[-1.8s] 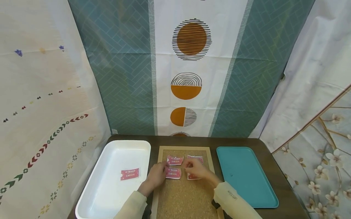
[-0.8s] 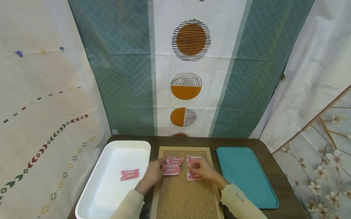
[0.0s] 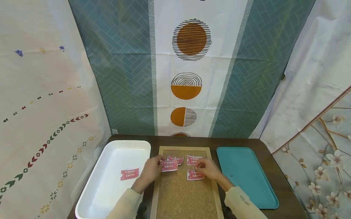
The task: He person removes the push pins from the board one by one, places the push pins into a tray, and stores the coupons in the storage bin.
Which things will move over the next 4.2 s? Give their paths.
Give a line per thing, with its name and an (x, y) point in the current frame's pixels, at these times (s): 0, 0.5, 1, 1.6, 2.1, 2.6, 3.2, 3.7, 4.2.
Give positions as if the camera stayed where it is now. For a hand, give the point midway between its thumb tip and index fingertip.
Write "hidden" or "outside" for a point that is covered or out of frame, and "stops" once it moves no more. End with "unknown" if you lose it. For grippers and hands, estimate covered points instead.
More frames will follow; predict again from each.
pink coupon: (169, 165) (166, 163) (161, 160) (158, 160) (155, 161) (152, 161) (147, 162) (142, 163) (138, 164)
small push pin: (196, 168) (199, 168) (203, 168) (206, 169) (208, 169) (211, 168) (214, 168) (217, 168) (220, 169)
left hand: (163, 163) (159, 161) (155, 158) (151, 158) (148, 158) (144, 159) (139, 160) (134, 162) (130, 163)
right hand: (195, 169) (197, 169) (200, 170) (205, 169) (207, 169) (210, 170) (213, 169) (216, 169) (219, 170)

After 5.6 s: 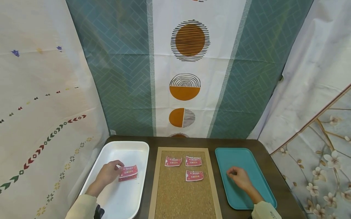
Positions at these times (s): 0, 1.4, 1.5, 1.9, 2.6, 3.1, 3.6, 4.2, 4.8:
left hand: (121, 169) (120, 169) (122, 167) (132, 160) (143, 158) (149, 158) (155, 159) (158, 160) (160, 158)
right hand: (226, 175) (224, 173) (223, 172) (214, 170) (207, 168) (202, 167) (197, 165) (191, 165) (186, 162)

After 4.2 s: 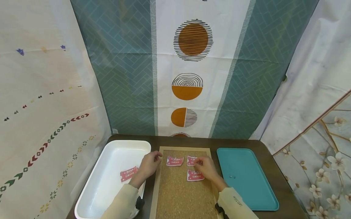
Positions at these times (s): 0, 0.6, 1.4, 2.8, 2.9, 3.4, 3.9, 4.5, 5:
left hand: (159, 159) (161, 157) (164, 158) (168, 159) stops
right hand: (193, 164) (188, 161) (182, 160) (176, 159) stops

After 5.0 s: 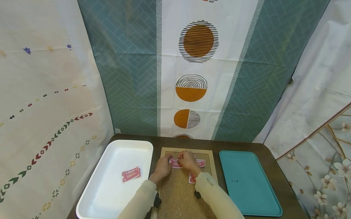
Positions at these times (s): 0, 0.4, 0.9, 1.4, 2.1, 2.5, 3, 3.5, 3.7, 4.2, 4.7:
pink coupon: (176, 163) (176, 163) (176, 163) (176, 163) (177, 163) (176, 161) (175, 159) (174, 158) (173, 158) (169, 157) (167, 158)
small push pin: (178, 159) (177, 159) (177, 159) (177, 159) (179, 159) (181, 160) (183, 161) (188, 162) (191, 162) (195, 163) (199, 163)
left hand: (171, 161) (170, 161) (171, 161) (170, 161) (171, 160) (170, 158) (169, 156) (168, 155) (166, 155) (163, 155) (160, 155)
right hand: (176, 160) (176, 160) (176, 160) (176, 160) (176, 160) (179, 162) (182, 162) (186, 163) (189, 164) (193, 165) (198, 165)

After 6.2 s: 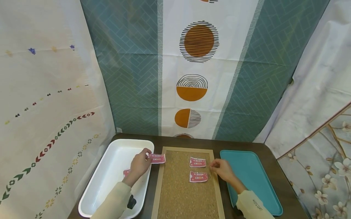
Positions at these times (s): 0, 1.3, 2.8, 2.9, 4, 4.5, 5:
pink coupon: (157, 159) (148, 159) (136, 168) stops
small push pin: (211, 167) (224, 170) (229, 176) (229, 177) hidden hidden (233, 180)
left hand: (149, 156) (139, 158) (126, 168) (126, 168) (137, 158) (145, 157) (151, 158)
right hand: (209, 168) (222, 170) (227, 177) (227, 178) (218, 171) (212, 170) (204, 170)

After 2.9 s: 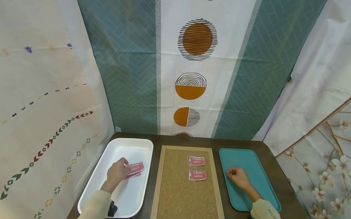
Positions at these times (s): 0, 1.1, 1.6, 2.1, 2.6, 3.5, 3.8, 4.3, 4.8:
left hand: (125, 167) (136, 157) (144, 156) (150, 156) (155, 157) (163, 160) (166, 161) (175, 167) (180, 172)
right hand: (226, 175) (217, 169) (211, 168) (203, 168) (202, 169) (199, 169) (199, 169) (197, 170) (196, 171)

